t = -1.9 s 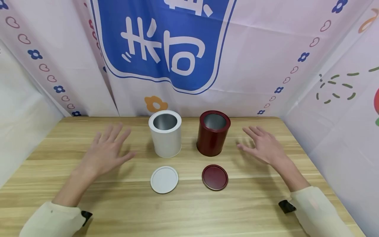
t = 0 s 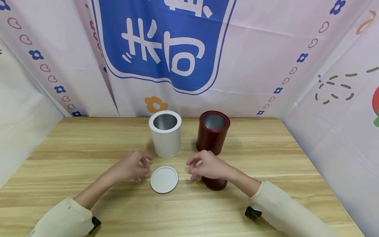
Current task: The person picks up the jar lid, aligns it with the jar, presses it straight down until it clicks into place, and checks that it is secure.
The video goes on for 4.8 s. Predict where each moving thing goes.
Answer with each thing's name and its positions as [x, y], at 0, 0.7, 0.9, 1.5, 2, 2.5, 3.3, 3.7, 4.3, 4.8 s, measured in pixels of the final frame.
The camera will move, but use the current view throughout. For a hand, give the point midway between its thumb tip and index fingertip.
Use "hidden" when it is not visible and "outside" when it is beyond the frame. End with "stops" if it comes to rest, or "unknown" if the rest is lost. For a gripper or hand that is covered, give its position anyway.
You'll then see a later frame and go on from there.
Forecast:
white round lid: [164, 180] [164, 180] [165, 179] [165, 179] [165, 175] [165, 166] [167, 152] [167, 140] [165, 125] [165, 121]
left hand: [147, 166] [151, 167] [151, 167] [152, 167] [151, 164] [153, 158] [153, 146] [153, 134] [150, 122] [151, 117]
right hand: [183, 168] [174, 169] [173, 170] [171, 170] [173, 166] [172, 160] [171, 145] [171, 133] [169, 120] [169, 116]

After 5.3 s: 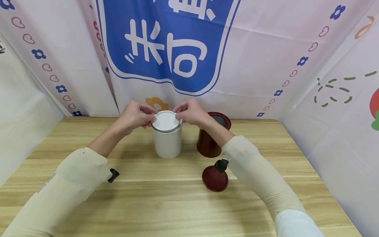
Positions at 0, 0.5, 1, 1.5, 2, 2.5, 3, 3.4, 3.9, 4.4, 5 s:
left hand: [152, 117] [153, 118] [154, 116] [157, 123] [157, 123] [157, 122] [170, 129] [185, 144] [192, 158] [195, 165] [198, 165]
right hand: [170, 116] [170, 117] [171, 115] [168, 120] [168, 121] [170, 121] [186, 125] [200, 136] [211, 152] [219, 161] [221, 164]

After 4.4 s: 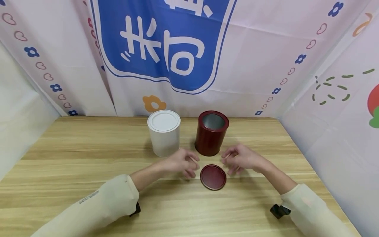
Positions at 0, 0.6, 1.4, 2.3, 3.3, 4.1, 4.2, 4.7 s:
dark red round lid: [213, 177] [213, 177] [213, 177] [213, 172] [215, 160] [217, 152] [217, 150] [216, 139]
left hand: [193, 164] [195, 164] [195, 163] [194, 160] [200, 152] [202, 144] [202, 143] [202, 132]
right hand: [217, 160] [219, 163] [217, 164] [218, 160] [217, 152] [220, 143] [219, 142] [219, 132]

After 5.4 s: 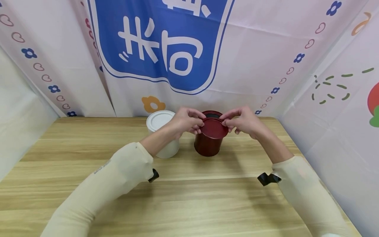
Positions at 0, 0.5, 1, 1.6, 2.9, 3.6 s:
dark red round lid: [214, 128] [214, 122] stops
right hand: [217, 122] [218, 116] [216, 114] [215, 116] [213, 120] [212, 120]

